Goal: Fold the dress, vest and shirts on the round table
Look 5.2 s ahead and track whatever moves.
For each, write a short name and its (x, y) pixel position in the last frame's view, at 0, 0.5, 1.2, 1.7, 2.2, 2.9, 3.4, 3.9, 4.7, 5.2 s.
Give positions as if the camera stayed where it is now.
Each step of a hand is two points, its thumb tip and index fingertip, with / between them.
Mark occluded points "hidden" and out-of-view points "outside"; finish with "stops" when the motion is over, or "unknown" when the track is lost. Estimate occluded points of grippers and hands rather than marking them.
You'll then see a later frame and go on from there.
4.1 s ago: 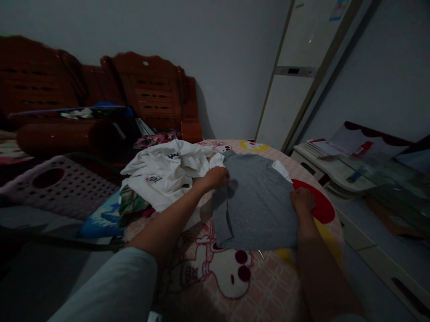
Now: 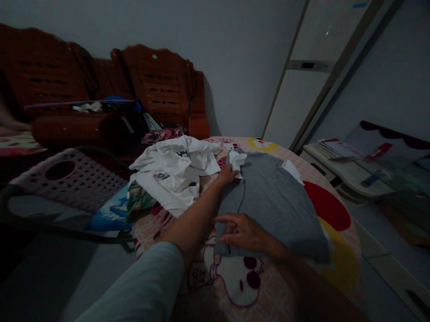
right hand: (219, 243)/(215, 228) (224, 234)/(217, 223) (227, 225)/(222, 213) (243, 227)/(233, 213) (242, 214)/(237, 208) (250, 161)/(250, 161) (259, 156)/(257, 155) (255, 172)/(253, 173) (309, 202)/(312, 208) (302, 194)/(302, 197)

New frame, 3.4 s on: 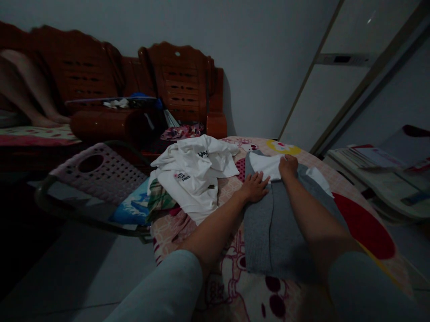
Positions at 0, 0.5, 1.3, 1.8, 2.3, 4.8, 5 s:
gray knit vest with white sleeves and collar: (284, 211) (285, 213) (294, 213) (294, 214) (295, 215) (279, 211) (278, 211)
left hand: (268, 190)/(270, 177) (268, 190)/(271, 180) (274, 196)/(275, 183) stops
right hand: (281, 160)/(279, 159) (276, 178)/(274, 179) (340, 219)/(343, 225) (334, 210)/(333, 212) (338, 221)/(327, 208) (289, 245)/(295, 244) (303, 251)/(298, 245)

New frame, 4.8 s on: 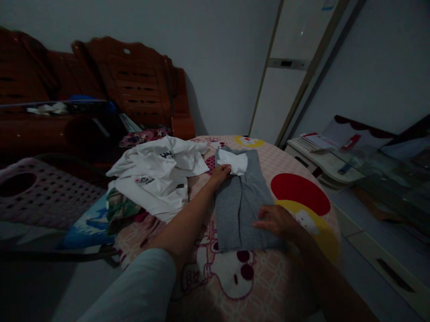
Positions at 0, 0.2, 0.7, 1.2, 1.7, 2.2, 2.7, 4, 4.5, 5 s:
right hand: (256, 223)/(261, 221) (268, 225)/(263, 221) (261, 203)/(257, 199) (248, 201)/(246, 189) (250, 198)/(249, 185) (262, 167)/(260, 169) (260, 162)/(260, 165) (265, 225)/(268, 228) (264, 224)/(264, 228) (264, 219)/(266, 225)

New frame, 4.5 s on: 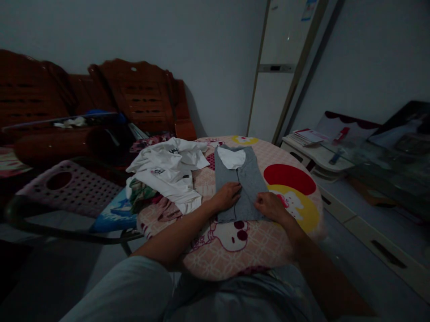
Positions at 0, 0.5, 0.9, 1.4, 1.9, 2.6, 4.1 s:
gray knit vest with white sleeves and collar: (242, 182) (244, 184) (247, 184) (245, 183) (242, 183) (240, 183) (236, 166)
left hand: (238, 194)/(242, 186) (244, 175)/(248, 164) (244, 183)/(247, 176) (238, 183)/(242, 172) (233, 177)/(235, 169) (226, 219)/(237, 211) (219, 158)/(221, 155)
right hand: (256, 203)/(256, 207) (256, 199)/(258, 204) (256, 204)/(255, 207) (251, 214)/(250, 208) (254, 218)/(250, 208) (265, 222)/(251, 209) (252, 159)/(249, 155)

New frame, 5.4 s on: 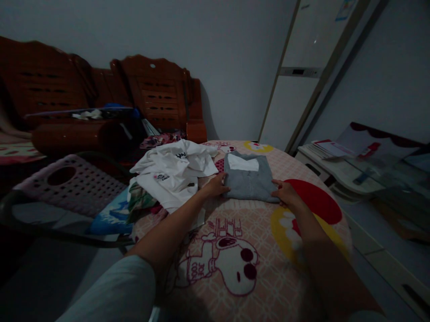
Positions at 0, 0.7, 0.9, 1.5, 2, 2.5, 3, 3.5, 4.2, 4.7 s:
gray knit vest with white sleeves and collar: (249, 178) (251, 205) (251, 205) (252, 205) (251, 202) (251, 204) (250, 201) stops
right hand: (271, 193)/(273, 181) (266, 199)/(261, 194) (266, 200)/(263, 196) (269, 197)/(270, 196) (266, 191)/(264, 186) (257, 193)/(251, 187) (265, 190)/(259, 184) (276, 192)/(278, 197) (272, 194)/(274, 196) (274, 181)/(275, 177)

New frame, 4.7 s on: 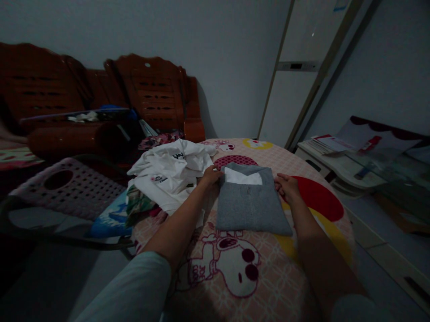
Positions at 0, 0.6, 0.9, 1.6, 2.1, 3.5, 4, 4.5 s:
gray knit vest with white sleeves and collar: (251, 199) (251, 199) (250, 199) (252, 206) stops
left hand: (225, 173)/(222, 168) (225, 169)/(222, 169) (229, 169)/(226, 172) (221, 193)/(226, 189) (239, 202)/(241, 192) (233, 192)/(234, 190) (221, 199)/(227, 197) (225, 185)/(225, 186)

